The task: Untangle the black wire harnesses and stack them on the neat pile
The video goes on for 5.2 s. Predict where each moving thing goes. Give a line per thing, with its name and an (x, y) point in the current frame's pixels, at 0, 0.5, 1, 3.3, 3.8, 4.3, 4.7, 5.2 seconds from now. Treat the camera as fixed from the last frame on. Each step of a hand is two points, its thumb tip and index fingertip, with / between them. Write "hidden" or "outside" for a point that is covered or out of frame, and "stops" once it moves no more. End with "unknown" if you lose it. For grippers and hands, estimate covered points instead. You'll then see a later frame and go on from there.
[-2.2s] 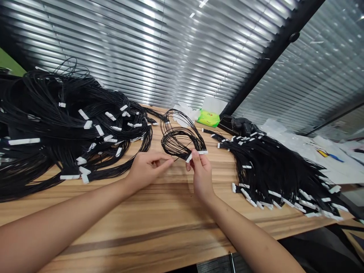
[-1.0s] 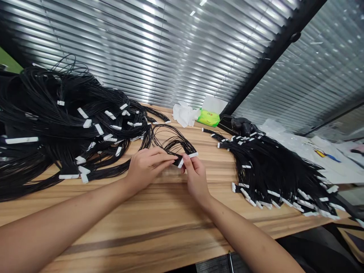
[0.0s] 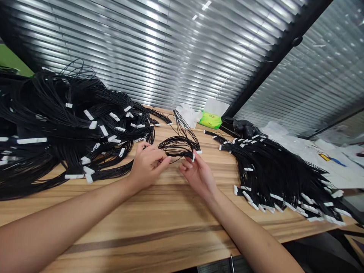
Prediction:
black wire harness with white connectors: (180, 143) (180, 140) (173, 144) (155, 161) (155, 164) (158, 159) (158, 159) (181, 139)
left hand: (170, 157)/(163, 166) (161, 153)/(165, 157) (158, 150)/(157, 152) (168, 154)/(167, 144) unknown
right hand: (193, 149)/(192, 155) (192, 153)/(189, 160) (187, 153)/(185, 156) (176, 156)/(175, 162) (176, 160)/(171, 167) (179, 157)/(172, 163) (181, 156)/(173, 162) (199, 145)/(193, 153)

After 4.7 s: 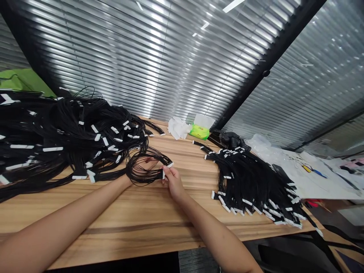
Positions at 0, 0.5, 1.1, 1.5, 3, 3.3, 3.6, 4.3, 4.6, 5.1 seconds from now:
black wire harness with white connectors: (148, 166) (168, 150) (169, 150) (171, 146) (162, 151) stops
left hand: (159, 158)/(159, 159) (165, 172)/(164, 168) (166, 168)/(164, 170) (159, 160)/(157, 157) (157, 161)/(165, 161) stops
right hand: (165, 165)/(161, 169) (181, 156)/(177, 162) (180, 158)/(175, 164) (181, 158)/(175, 163) (170, 156)/(167, 163) (169, 154)/(166, 161) (168, 154)/(166, 156) (170, 156)/(167, 163) stops

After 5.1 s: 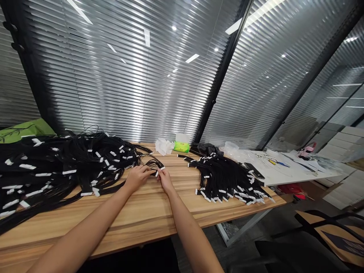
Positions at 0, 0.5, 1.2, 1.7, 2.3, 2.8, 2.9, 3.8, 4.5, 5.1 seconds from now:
left hand: (151, 172)/(155, 172) (152, 169)/(151, 171) (143, 163)/(144, 167) (144, 164)/(141, 158) (145, 162)/(146, 163) (152, 169)/(152, 171) (153, 170)/(154, 169) (155, 172)/(154, 172) (144, 167)/(144, 160) (144, 164)/(148, 161)
right hand: (159, 167)/(158, 173) (158, 166)/(156, 172) (163, 164)/(161, 167) (162, 166)/(159, 169) (161, 168)/(158, 171) (164, 165)/(161, 168) (164, 166)/(161, 169) (166, 164)/(164, 167) (163, 165)/(162, 167) (161, 167)/(160, 168)

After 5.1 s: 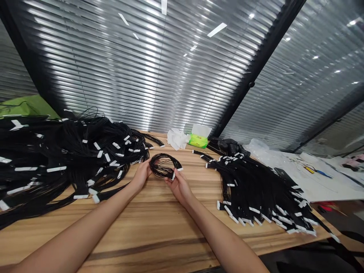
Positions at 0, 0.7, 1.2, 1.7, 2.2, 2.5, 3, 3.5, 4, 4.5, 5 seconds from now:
black wire harness with white connectors: (165, 166) (162, 165) (163, 167) (159, 171) (169, 167) (170, 169) (158, 175) (158, 174) (150, 184) (150, 184) (158, 171)
left hand: (152, 161)/(157, 157) (149, 158)/(153, 153) (152, 159)/(158, 153) (149, 156)/(154, 157) (161, 164)/(161, 162) (161, 166)/(160, 166) (156, 164)/(159, 163) unknown
right hand: (174, 169)/(172, 170) (173, 170)/(170, 172) (174, 167)/(172, 171) (174, 168)/(173, 172) (182, 163)/(181, 164) (180, 164)/(179, 166) (174, 169)/(173, 175) (175, 168)/(172, 173) (169, 175)/(165, 182) (170, 173)/(166, 181) (176, 168)/(172, 174)

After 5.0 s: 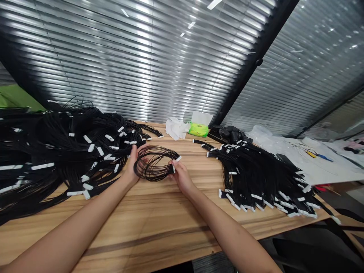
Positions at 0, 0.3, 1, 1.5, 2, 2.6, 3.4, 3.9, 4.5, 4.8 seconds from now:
black wire harness with white connectors: (156, 163) (165, 158) (162, 159) (164, 158) (162, 160) (163, 159) (163, 159) (165, 156) (153, 165) (152, 167)
left hand: (138, 147)/(152, 146) (156, 158)/(156, 157) (159, 160)/(161, 160) (162, 164)/(163, 164) (160, 163)/(158, 166) (161, 167)/(164, 167) (163, 166)/(162, 167) (152, 158)/(148, 161) (138, 144)/(143, 141) (141, 150)/(145, 151)
right hand: (174, 160)/(170, 166) (176, 158)/(172, 162) (173, 160)/(168, 165) (173, 160)/(169, 165) (169, 163)/(166, 168) (173, 160)/(169, 165) (171, 161)/(168, 167) (177, 157)/(172, 162) (164, 168)/(164, 177) (166, 166)/(165, 176)

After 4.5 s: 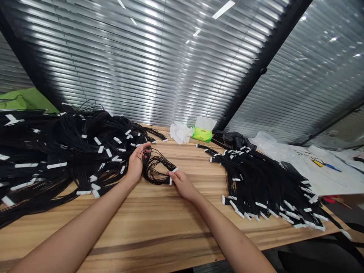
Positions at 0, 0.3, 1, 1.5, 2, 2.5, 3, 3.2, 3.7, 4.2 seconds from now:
black wire harness with white connectors: (158, 168) (157, 170) (162, 170) (160, 185) (161, 177) (169, 159) (168, 161) (168, 161) (166, 159) (166, 156)
left hand: (145, 146)/(149, 144) (147, 153)/(151, 153) (151, 151)/(154, 149) (153, 158)/(156, 170) (154, 150)/(155, 151) (155, 156)/(157, 154) (168, 171)/(169, 169) (169, 172)/(170, 171) (165, 170)/(168, 170) (147, 155)/(151, 156)
right hand: (169, 171)/(169, 180) (171, 169)/(170, 179) (176, 168)/(176, 176) (176, 176)/(177, 181) (176, 172)/(176, 178) (180, 161)/(177, 167) (177, 164)/(173, 169) (176, 164)/(173, 170) (175, 165)/(175, 173) (178, 163)/(176, 170)

